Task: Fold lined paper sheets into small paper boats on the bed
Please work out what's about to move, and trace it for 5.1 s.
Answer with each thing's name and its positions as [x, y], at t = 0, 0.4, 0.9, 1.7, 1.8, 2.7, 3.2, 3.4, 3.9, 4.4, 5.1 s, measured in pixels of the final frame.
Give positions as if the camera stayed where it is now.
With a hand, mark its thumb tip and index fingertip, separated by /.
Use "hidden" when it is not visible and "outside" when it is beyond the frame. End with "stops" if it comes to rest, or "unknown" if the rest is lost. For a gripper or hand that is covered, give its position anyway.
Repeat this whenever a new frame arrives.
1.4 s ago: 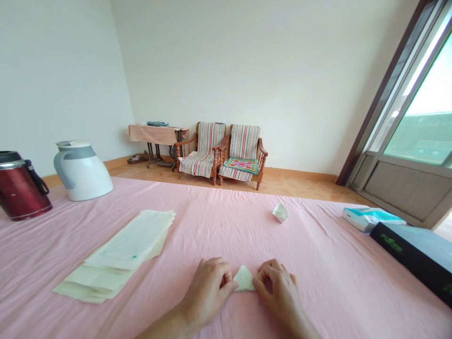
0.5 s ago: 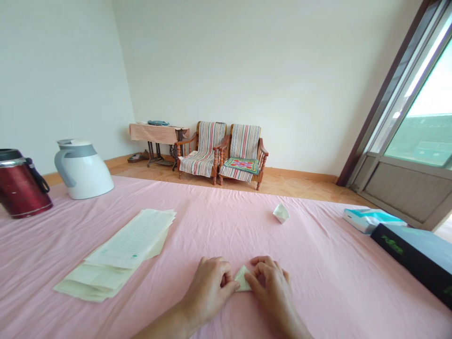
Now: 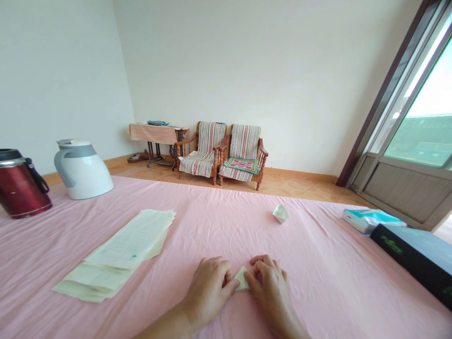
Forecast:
left hand: [236, 281]/[229, 289] [235, 280]/[229, 289] [233, 281]/[231, 283] [239, 288]/[242, 296] [239, 293]/[243, 296] [233, 306]/[240, 291] [230, 307]/[238, 289] [230, 304]/[238, 287] [229, 303]/[237, 291] [230, 303]/[240, 289] [227, 300]/[240, 288]
right hand: [250, 271]/[251, 283] [250, 271]/[251, 281] [250, 271]/[250, 278] [260, 302]/[241, 281] [254, 303]/[238, 281] [254, 303]/[249, 287] [268, 293]/[260, 285] [247, 297]/[241, 271] [242, 295]/[241, 267] [245, 310]/[237, 283] [258, 295]/[251, 280]

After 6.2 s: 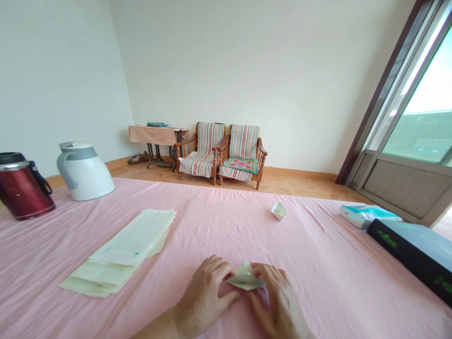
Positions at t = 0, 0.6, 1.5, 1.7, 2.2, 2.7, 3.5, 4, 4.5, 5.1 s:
left hand: [234, 295]/[235, 286] [235, 275]/[238, 283] [234, 277]/[240, 287] [234, 278]/[239, 288] [231, 271]/[239, 274] [228, 277]/[237, 268] [234, 273]/[240, 280] [230, 277]/[236, 287] [228, 276]/[232, 288] [233, 278]/[238, 290]
right hand: [257, 291]/[251, 280] [255, 278]/[250, 283] [252, 278]/[245, 286] [251, 278]/[245, 285] [252, 276]/[247, 282] [256, 275]/[249, 281] [253, 276]/[246, 280] [251, 277]/[245, 285] [251, 277]/[248, 290] [251, 281]/[248, 292]

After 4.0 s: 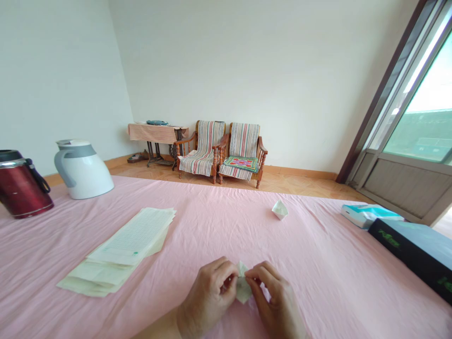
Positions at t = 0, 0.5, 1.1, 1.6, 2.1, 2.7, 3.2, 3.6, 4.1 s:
pale folded lined paper: [242, 283] [241, 284] [242, 284] [242, 282] [243, 283] [244, 283] [245, 293] [245, 294] [248, 278]
left hand: [230, 277]/[236, 287] [228, 277]/[233, 289] [233, 278]/[239, 291] [231, 280]/[236, 294] [223, 302]/[240, 279] [227, 283]/[234, 281] [229, 289]/[239, 295] [230, 286]/[239, 290] [240, 280]/[238, 286]
right hand: [251, 277]/[245, 285] [251, 277]/[249, 290] [251, 282]/[248, 293] [251, 287]/[249, 296] [259, 289]/[252, 271] [255, 285]/[250, 278] [261, 293]/[251, 295] [264, 314]/[247, 290] [251, 282]/[250, 290]

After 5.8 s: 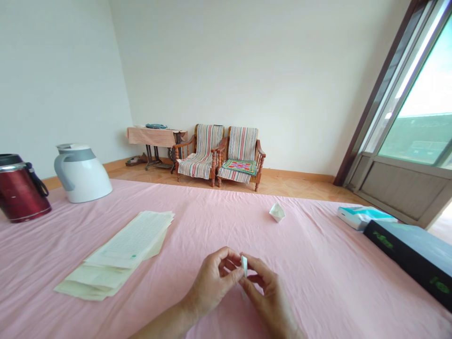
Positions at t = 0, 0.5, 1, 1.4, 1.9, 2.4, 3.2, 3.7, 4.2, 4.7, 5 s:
pale folded lined paper: [244, 267] [244, 268] [243, 267] [243, 265] [245, 268] [241, 273] [243, 280] [244, 278] [239, 273] stops
left hand: [247, 269]/[245, 266] [246, 270]/[245, 266] [245, 269]/[245, 266] [241, 268]/[244, 266] [240, 277]/[245, 264] [235, 277]/[244, 273] [238, 277]/[242, 275] [237, 274]/[240, 276] [230, 270]/[236, 273] [232, 271]/[234, 275] [235, 274]/[237, 279]
right hand: [241, 273]/[237, 257] [241, 276]/[237, 257] [240, 275]/[236, 258] [244, 272]/[236, 257] [243, 272]/[237, 260] [245, 275]/[239, 266] [249, 279]/[249, 283] [250, 276]/[250, 282] [247, 282]/[246, 264] [247, 277]/[244, 275] [246, 278]/[242, 276]

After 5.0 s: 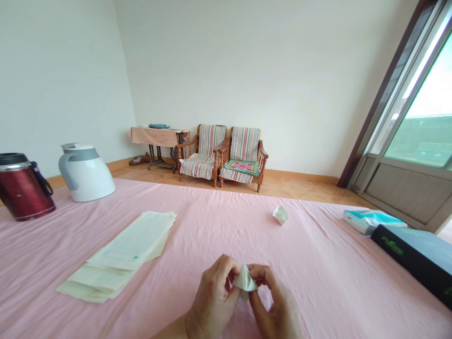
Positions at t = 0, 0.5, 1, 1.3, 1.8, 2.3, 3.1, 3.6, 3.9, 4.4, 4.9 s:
pale folded lined paper: [244, 280] [244, 277] [244, 276] [244, 274] [236, 269] [238, 277] [236, 279] [242, 275] [244, 272] [235, 276] [241, 283]
left hand: [239, 278]/[241, 283] [246, 280]/[242, 278] [245, 281]/[244, 278] [250, 284]/[246, 270] [241, 268]/[237, 256] [231, 279]/[228, 278] [222, 292]/[232, 290] [240, 284]/[237, 270] [233, 267]/[234, 260] [239, 270]/[230, 277] [244, 281]/[235, 283]
right hand: [251, 283]/[246, 281] [249, 286]/[243, 275] [250, 286]/[244, 274] [250, 285]/[244, 264] [246, 280]/[246, 285] [238, 289]/[240, 292] [249, 291]/[244, 297] [250, 271]/[250, 276] [253, 268]/[252, 271] [248, 275]/[248, 257] [246, 274]/[244, 270]

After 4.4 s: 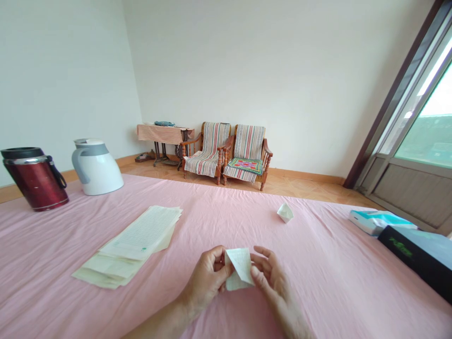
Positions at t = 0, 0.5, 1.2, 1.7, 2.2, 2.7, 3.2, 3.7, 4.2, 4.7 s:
pale folded lined paper: [239, 268] [245, 276] [245, 283] [242, 281] [242, 284] [234, 281] [230, 283] [230, 284] [230, 283] [228, 278]
left hand: [244, 263]/[234, 269] [248, 274]/[240, 275] [242, 263]/[235, 285] [229, 282]/[238, 270] [225, 279]/[233, 279] [216, 278]/[224, 286] [212, 282]/[217, 295] [212, 302]/[226, 300] [215, 313]/[230, 303] [212, 314]/[229, 303]
right hand: [253, 268]/[253, 251] [250, 267]/[248, 264] [248, 265]/[249, 282] [257, 277]/[250, 256] [256, 280]/[251, 284] [252, 277]/[246, 283] [247, 281]/[239, 291] [249, 286]/[239, 294] [261, 292]/[241, 285] [242, 304]/[225, 290]

